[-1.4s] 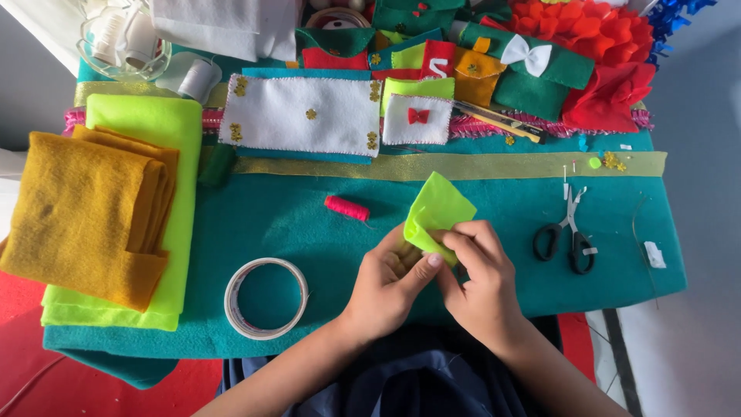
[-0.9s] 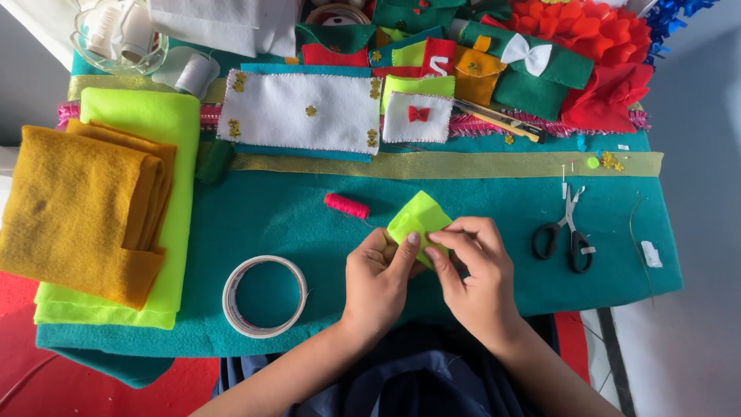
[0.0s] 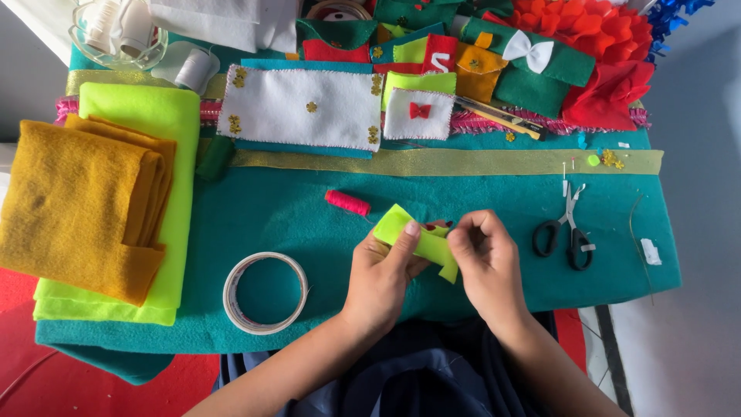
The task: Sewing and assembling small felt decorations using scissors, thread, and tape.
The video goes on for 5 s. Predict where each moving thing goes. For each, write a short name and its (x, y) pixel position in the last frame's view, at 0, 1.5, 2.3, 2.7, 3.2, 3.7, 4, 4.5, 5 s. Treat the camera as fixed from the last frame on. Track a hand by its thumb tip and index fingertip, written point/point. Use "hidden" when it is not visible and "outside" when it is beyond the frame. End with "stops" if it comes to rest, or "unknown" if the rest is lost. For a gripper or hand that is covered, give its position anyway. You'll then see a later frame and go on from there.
small neon green felt piece: (419, 240) (434, 249) (429, 242) (474, 216) (692, 221) (643, 227) (645, 215) (431, 239) (432, 240)
thin gold thread: (633, 236) (633, 236) (633, 236) (633, 236) (633, 236) (633, 236) (633, 236) (633, 236) (642, 223)
left hand: (418, 224)/(427, 222) (437, 258)/(452, 247) (443, 244)/(436, 230) (431, 243)/(417, 215) (432, 262)/(430, 255) (433, 262)/(433, 258) (458, 263)/(464, 262) (434, 241)/(458, 227) (420, 253)/(431, 203)
right hand: (452, 230)/(454, 236) (450, 243)/(451, 243) (453, 240)/(461, 236) (487, 234)/(499, 224) (689, 238)/(708, 219) (644, 237)/(655, 219) (646, 228)/(666, 216) (605, 239)/(614, 236) (650, 231)/(650, 225)

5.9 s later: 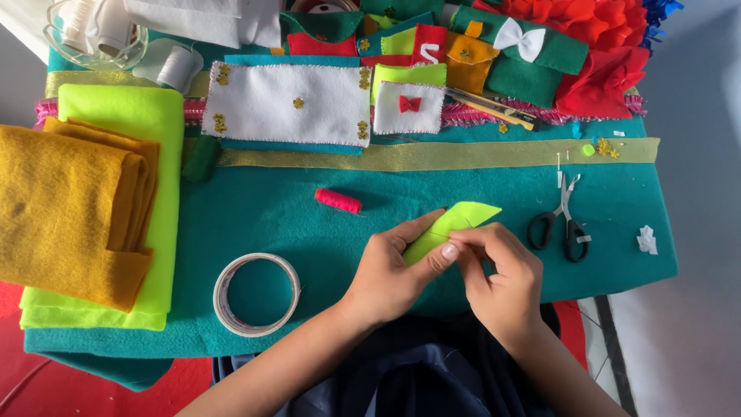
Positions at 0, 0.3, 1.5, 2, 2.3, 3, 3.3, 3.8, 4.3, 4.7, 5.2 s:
small neon green felt piece: (446, 231) (443, 222) (448, 265) (449, 258) (447, 256) (427, 238) stops
thin gold thread: (454, 235) (437, 238) (448, 252) (456, 240) (444, 230) (433, 238) (429, 234) stops
left hand: (464, 247)/(449, 214) (428, 216)/(434, 198) (444, 270)/(439, 203) (435, 263)/(433, 243) (439, 254)/(433, 255) (424, 233)/(422, 235) (425, 230)/(422, 231) (413, 221)/(413, 228) (417, 221)/(414, 225) (420, 226)/(419, 232) (418, 241)/(412, 227)
right hand: (455, 234)/(451, 232) (452, 246)/(448, 242) (452, 258)/(451, 244) (469, 237)/(463, 223) (451, 228)/(448, 218) (432, 241)/(426, 236) (425, 242)/(422, 236) (423, 236)/(425, 232) (418, 239)/(417, 238) (417, 236)/(415, 239) (427, 233)/(421, 237)

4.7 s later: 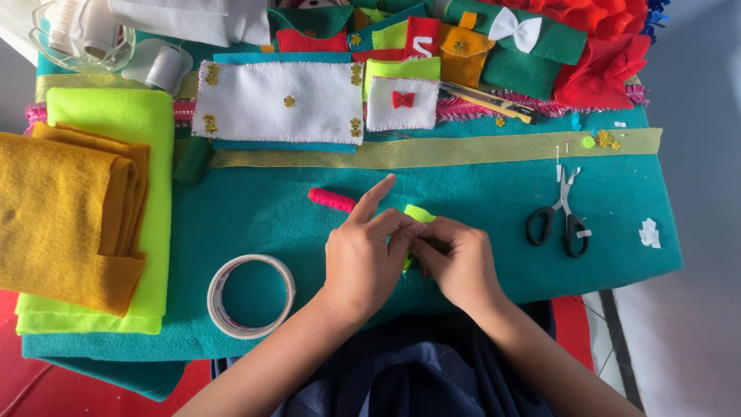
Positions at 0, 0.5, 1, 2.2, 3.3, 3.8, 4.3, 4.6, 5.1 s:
thin gold thread: (412, 235) (415, 232) (418, 234) (412, 228) (427, 257) (429, 229) (414, 234) (410, 227) (406, 233)
left hand: (412, 225)/(411, 231) (411, 239)/(405, 225) (413, 242)/(409, 234) (404, 229)/(406, 229) (399, 229)/(401, 232) (398, 236)/(405, 235) (398, 236)/(402, 234) (399, 233)/(389, 227) (400, 243)/(366, 231)
right hand: (411, 234)/(408, 238) (420, 231)/(415, 235) (431, 236)/(427, 235) (420, 230)/(415, 238) (450, 258)/(453, 258) (437, 231)/(440, 225) (428, 234)/(419, 225) (422, 222)/(412, 220) (412, 229)/(406, 225)

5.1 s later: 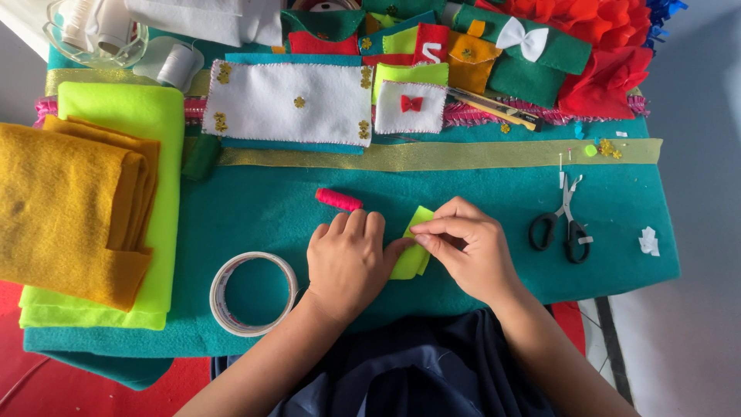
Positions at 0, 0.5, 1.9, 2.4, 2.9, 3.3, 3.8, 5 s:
left hand: (405, 244)/(371, 232) (370, 261)/(362, 261) (406, 240)/(393, 216) (412, 231)/(411, 231) (405, 229)/(405, 231) stops
right hand: (418, 231)/(412, 227) (411, 232)/(406, 231) (413, 226)/(411, 225) (427, 229)/(419, 228) (420, 234)/(418, 238) (432, 223)/(425, 220) (431, 224)/(432, 223) (431, 226)/(417, 239)

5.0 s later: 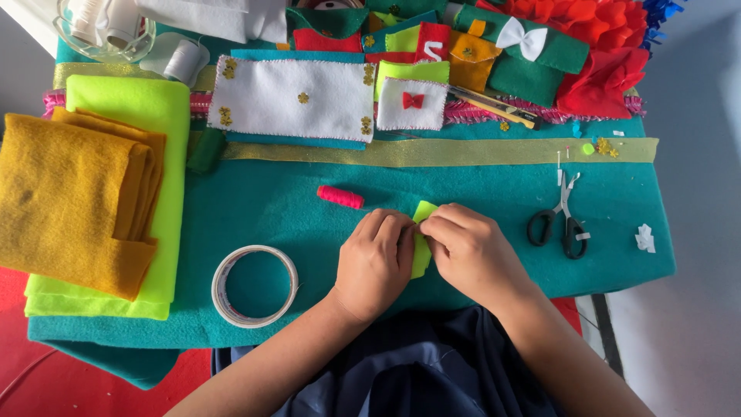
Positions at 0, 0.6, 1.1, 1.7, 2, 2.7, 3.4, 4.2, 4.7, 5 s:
small neon green felt piece: (421, 241) (421, 241) (421, 241) (421, 241) (429, 240) (432, 229) (439, 227) (449, 227) stops
thin gold thread: (418, 227) (426, 222) (424, 223) (424, 224) (431, 230) (431, 219) (437, 217) (445, 216) (447, 219) (448, 221)
left hand: (412, 228)/(408, 230) (419, 211)/(410, 226) (411, 208)/(413, 226) (409, 212)/(410, 222) (398, 216)/(398, 221) (399, 221)/(392, 225) (424, 229)/(410, 221) (429, 230)/(421, 221) (427, 232)/(420, 234) (427, 244)/(419, 247)
right hand: (432, 221)/(418, 234) (421, 223)/(432, 229) (421, 223)/(434, 232) (430, 225)/(440, 229) (453, 227)/(468, 231) (489, 219)/(489, 219) (451, 221)/(455, 216) (455, 217)/(459, 219) (461, 209)/(465, 214) (473, 204)/(472, 210)

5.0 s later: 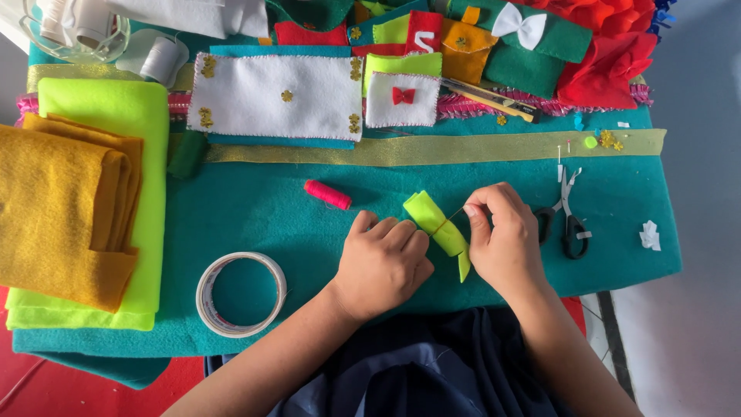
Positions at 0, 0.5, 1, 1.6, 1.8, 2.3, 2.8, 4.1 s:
small neon green felt piece: (440, 229) (440, 239) (433, 275) (448, 292) (439, 280) (434, 275) (437, 276) (650, 217)
thin gold thread: (443, 224) (450, 226) (428, 261) (448, 281) (441, 270) (437, 267) (436, 266) (645, 218)
left hand: (421, 248)/(413, 251) (404, 240)/(403, 253) (416, 258)/(408, 282) (424, 303)/(414, 305) (431, 291)/(412, 296) (431, 287)/(407, 292) (423, 274)/(417, 265) (413, 281)/(427, 269)
right hand: (470, 204)/(469, 210) (479, 218)/(476, 232) (450, 249)/(448, 257) (470, 275)/(473, 285) (451, 264)/(454, 276) (458, 262)/(449, 252) (444, 263)/(442, 258) (656, 214)/(680, 201)

